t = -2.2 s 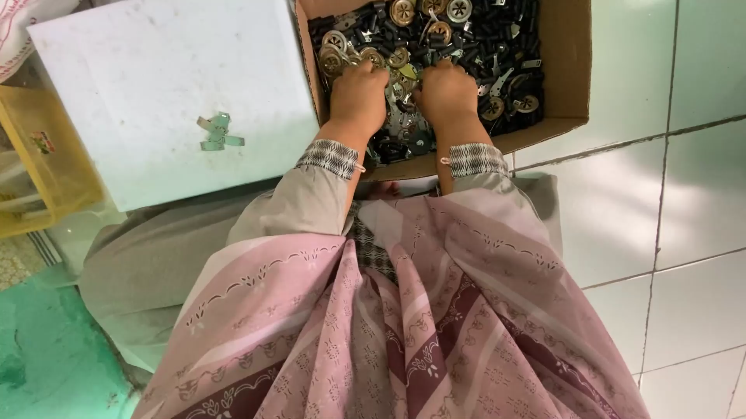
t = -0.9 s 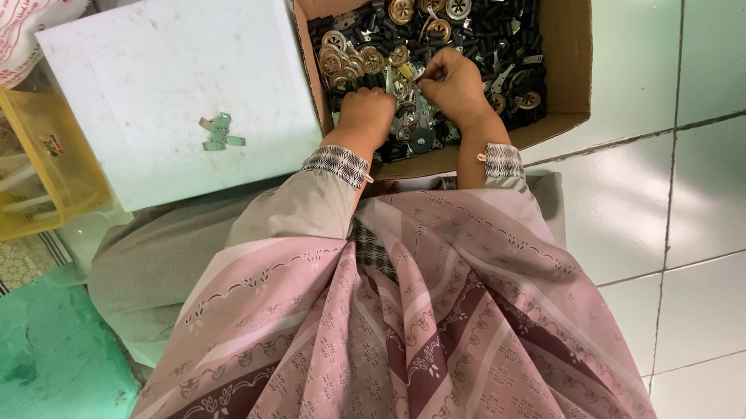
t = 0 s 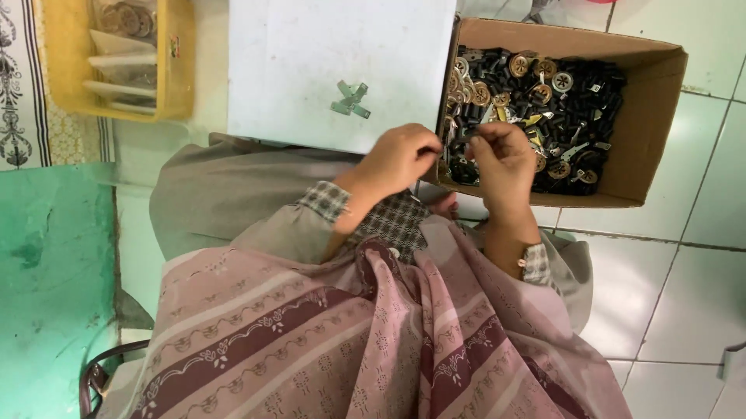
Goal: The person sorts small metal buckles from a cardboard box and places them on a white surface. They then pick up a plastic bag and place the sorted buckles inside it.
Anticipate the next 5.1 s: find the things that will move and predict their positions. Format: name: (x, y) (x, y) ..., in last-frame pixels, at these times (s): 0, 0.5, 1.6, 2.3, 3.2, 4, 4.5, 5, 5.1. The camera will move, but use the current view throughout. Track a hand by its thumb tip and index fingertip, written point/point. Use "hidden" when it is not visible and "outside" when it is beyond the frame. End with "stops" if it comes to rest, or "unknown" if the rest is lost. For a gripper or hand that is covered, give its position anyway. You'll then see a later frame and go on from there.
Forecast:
small flat metal buckle: (443, 149) (342, 85) (327, 87) stops
small flat metal buckle: (469, 137) (352, 90) hidden hidden hidden hidden hidden hidden hidden
left hand: (434, 153)/(441, 151) (331, 87)/(334, 82) (516, 133)/(490, 137) (468, 149)/(472, 146) (486, 118)/(480, 126) (484, 117)/(479, 126) (485, 112)/(480, 120) (474, 125)/(480, 128) (477, 124)/(481, 127)
right hand: (475, 139)/(482, 128) (357, 91)/(352, 79) (545, 127)/(544, 119) (513, 144)/(512, 140) (496, 145)/(491, 137) (542, 134)/(540, 128) (499, 149)/(490, 144) (483, 150)/(485, 144) (484, 148)/(494, 141)

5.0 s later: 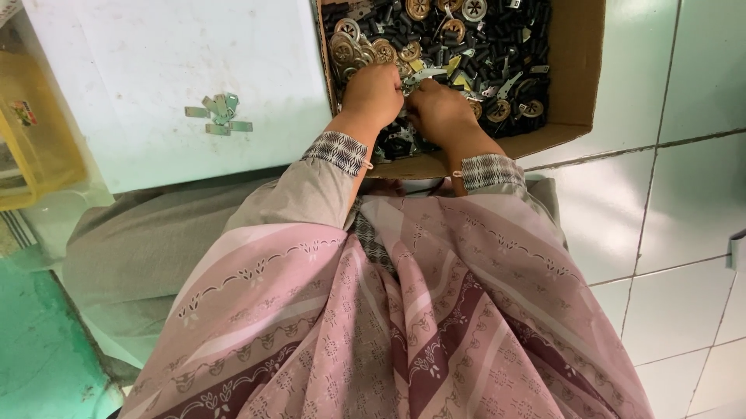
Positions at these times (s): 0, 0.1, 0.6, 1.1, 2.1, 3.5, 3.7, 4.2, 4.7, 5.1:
small flat metal buckle: hidden hidden (308, 120) (205, 118) hidden hidden hidden hidden hidden hidden
small flat metal buckle: hidden hidden (333, 117) (239, 122) hidden hidden hidden hidden hidden hidden
left hand: (390, 93)/(397, 94) (392, 92)/(396, 95) (303, 124)/(301, 112) (208, 132)/(206, 124) (407, 83)/(406, 88) (380, 112)/(389, 105) (382, 105)/(394, 100) (400, 95)/(408, 101) (406, 105)/(401, 106) (398, 99)/(397, 110)
right hand: (411, 116)/(413, 108) (410, 115)/(419, 104) (341, 130)/(341, 115) (243, 131)/(243, 112) (460, 57)/(446, 46) (434, 118)/(440, 107) (433, 103)/(425, 101) (431, 105)/(436, 103) (428, 103)/(427, 107) (433, 115)/(430, 114)

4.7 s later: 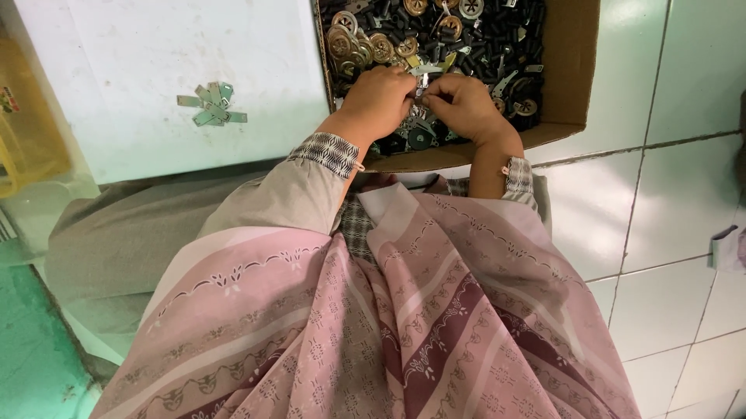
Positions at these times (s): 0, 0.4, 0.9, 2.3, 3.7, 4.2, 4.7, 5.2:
small flat metal buckle: hidden hidden (408, 116) (183, 104) hidden hidden hidden hidden
small flat metal buckle: hidden hidden (419, 110) (197, 109) hidden hidden hidden hidden
left hand: (405, 102)/(400, 102) (397, 95)/(396, 106) (403, 122)/(407, 126) (177, 110)/(178, 103) (369, 97)/(387, 95) (367, 114)/(371, 118) (362, 117)/(366, 113) (364, 107)/(374, 109)
right hand: (427, 100)/(425, 103) (431, 112)/(427, 112) (426, 121)/(426, 114) (208, 107)/(204, 103) (445, 110)/(436, 102) (454, 119)/(442, 120) (442, 112)/(432, 113) (466, 136)/(451, 136)

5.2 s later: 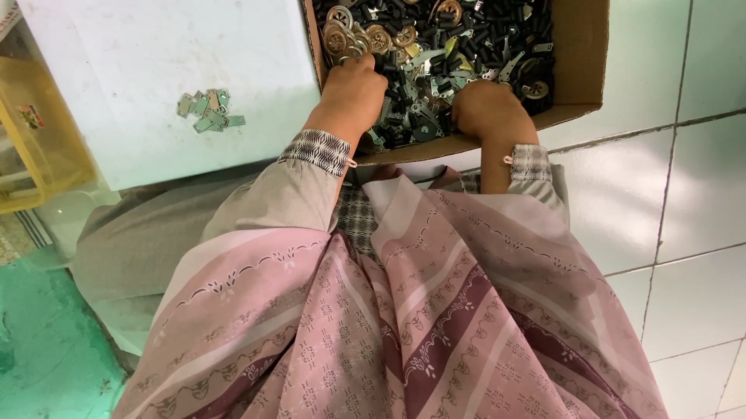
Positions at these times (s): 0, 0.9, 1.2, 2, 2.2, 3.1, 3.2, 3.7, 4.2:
small flat metal buckle: hidden hidden hidden (227, 123) (209, 118) hidden hidden hidden hidden
left hand: (361, 99)/(372, 101) (372, 114)/(372, 116) (374, 111)/(377, 114) (189, 128)/(190, 132) (186, 125)/(185, 126) (368, 110)/(352, 113) (396, 92)/(382, 97) (363, 99)/(374, 95) (369, 98)/(373, 90)
right hand: (470, 122)/(454, 124) (446, 80)/(441, 80) (443, 83)/(438, 78) (243, 124)/(231, 119) (225, 116)/(211, 113) (398, 64)/(388, 52) (434, 56)/(426, 46) (438, 71)/(409, 50) (417, 87)/(388, 71)

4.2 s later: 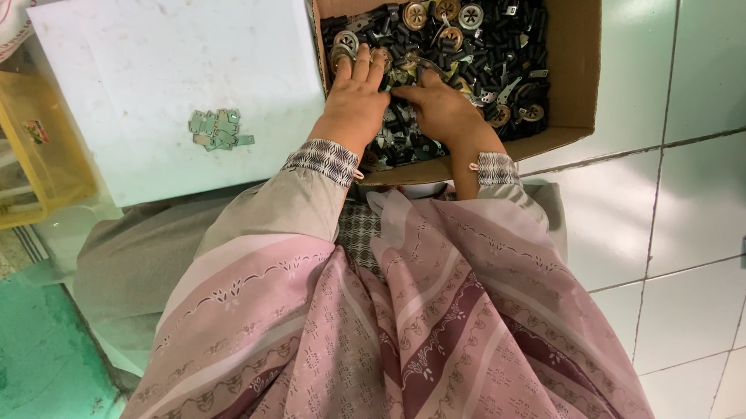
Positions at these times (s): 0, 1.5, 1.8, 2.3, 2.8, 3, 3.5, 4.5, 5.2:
left hand: (374, 116)/(378, 109) (369, 89)/(379, 87) (369, 89)/(383, 81) (368, 87)/(382, 79) (366, 87)/(380, 81) (363, 91)/(379, 83) (376, 86)/(376, 94) (370, 87)/(379, 84) (367, 89)/(378, 86)
right hand: (421, 107)/(393, 91) (388, 125)/(386, 88) (383, 116)/(387, 88) (377, 109)/(381, 90) (382, 105)/(384, 96) (386, 108)/(387, 101) (398, 89)/(395, 83) (388, 130)/(391, 115) (384, 143)/(382, 131)

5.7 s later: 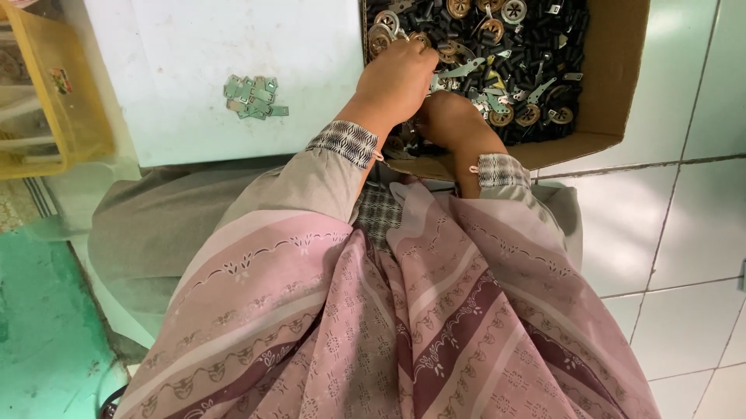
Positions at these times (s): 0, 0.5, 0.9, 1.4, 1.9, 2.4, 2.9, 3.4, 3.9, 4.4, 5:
small flat metal buckle: hidden hidden hidden hidden (259, 100) (240, 88) hidden hidden hidden hidden hidden
small flat metal buckle: hidden hidden hidden (444, 87) (276, 108) (256, 96) hidden hidden hidden hidden hidden
left hand: (424, 69)/(421, 77) (418, 71)/(420, 77) (408, 79)/(421, 80) (429, 90)/(421, 105) (250, 105)/(245, 94) (236, 100)/(234, 91) (405, 100)/(404, 98) (402, 101)/(412, 102) (403, 94)/(415, 96) stops
right hand: (426, 126)/(432, 125) (423, 113)/(429, 110) (416, 120)/(431, 109) (451, 95)/(452, 96) (280, 95)/(276, 94) (265, 103)/(261, 90) (427, 104)/(422, 96) (428, 115)/(425, 105) (434, 97)/(429, 89) (462, 122)/(452, 118) (439, 109)/(434, 108)

